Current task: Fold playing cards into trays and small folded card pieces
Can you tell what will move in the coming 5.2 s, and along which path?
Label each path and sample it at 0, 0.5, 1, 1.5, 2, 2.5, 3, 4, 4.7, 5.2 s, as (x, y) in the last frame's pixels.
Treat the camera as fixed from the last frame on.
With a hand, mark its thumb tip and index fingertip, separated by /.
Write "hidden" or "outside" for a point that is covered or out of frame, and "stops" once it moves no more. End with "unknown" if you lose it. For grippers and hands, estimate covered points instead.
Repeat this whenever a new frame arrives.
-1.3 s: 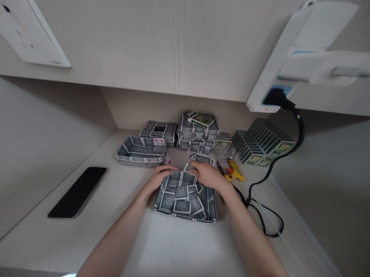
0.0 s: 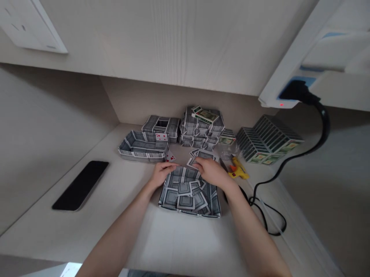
gray-backed playing card: (193, 163) (191, 163) (191, 164) (192, 169) (192, 170) (192, 171) (190, 171) (189, 174) (189, 175) (192, 173)

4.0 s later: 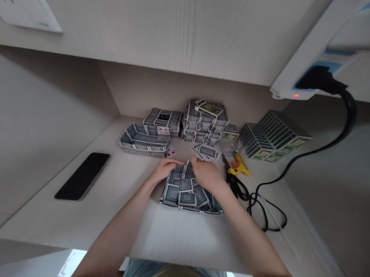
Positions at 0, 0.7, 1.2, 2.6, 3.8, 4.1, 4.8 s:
right hand: (198, 168)/(194, 165) (196, 167)/(194, 166) (203, 163)/(198, 164) (197, 165)/(195, 167) (192, 165)/(191, 166) (191, 165)/(191, 167) (202, 165)/(199, 165)

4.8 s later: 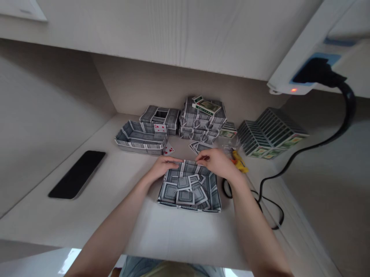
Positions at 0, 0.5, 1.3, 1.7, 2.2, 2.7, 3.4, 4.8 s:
wide gray tray of folded playing cards: (189, 186) (188, 188) (183, 180) stops
left hand: (179, 167)/(182, 161) (177, 168)/(183, 162) (169, 165)/(175, 158) (169, 165)/(175, 158) (169, 165)/(175, 158) stops
right hand: (199, 162)/(196, 163) (186, 184)/(181, 180) (212, 156)/(207, 156) (208, 157)/(203, 156) (200, 159)/(197, 160) stops

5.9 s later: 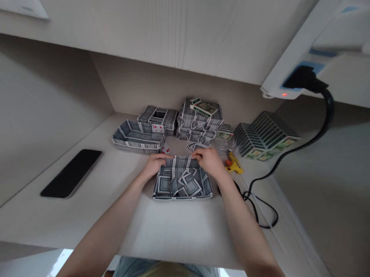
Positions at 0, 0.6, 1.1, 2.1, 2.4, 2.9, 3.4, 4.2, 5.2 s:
left hand: (165, 164)/(173, 159) (177, 161)/(183, 152) (191, 165)/(188, 164) (191, 165)/(188, 164) (191, 165)/(187, 163) (187, 166)/(186, 163) (188, 165)/(186, 163) stops

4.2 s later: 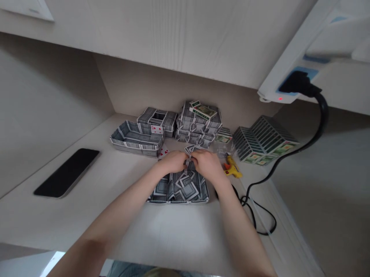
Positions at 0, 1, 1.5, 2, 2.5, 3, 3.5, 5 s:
left hand: (186, 167)/(185, 164) (187, 166)/(185, 163) (188, 165)/(185, 163) (188, 166)/(186, 165) (187, 165)/(190, 161) (188, 168)/(189, 164) (189, 169)/(189, 166) (190, 165)/(192, 160)

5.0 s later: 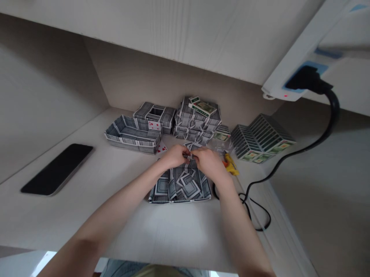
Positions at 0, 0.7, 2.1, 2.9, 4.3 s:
left hand: (188, 163)/(190, 158) (189, 163)/(189, 157) (196, 160)/(193, 158) (198, 153)/(195, 157) (196, 166)/(190, 164)
right hand: (196, 158)/(192, 157) (197, 159)/(190, 152) (205, 156)/(202, 157) (204, 158)/(203, 159) (204, 159)/(203, 160)

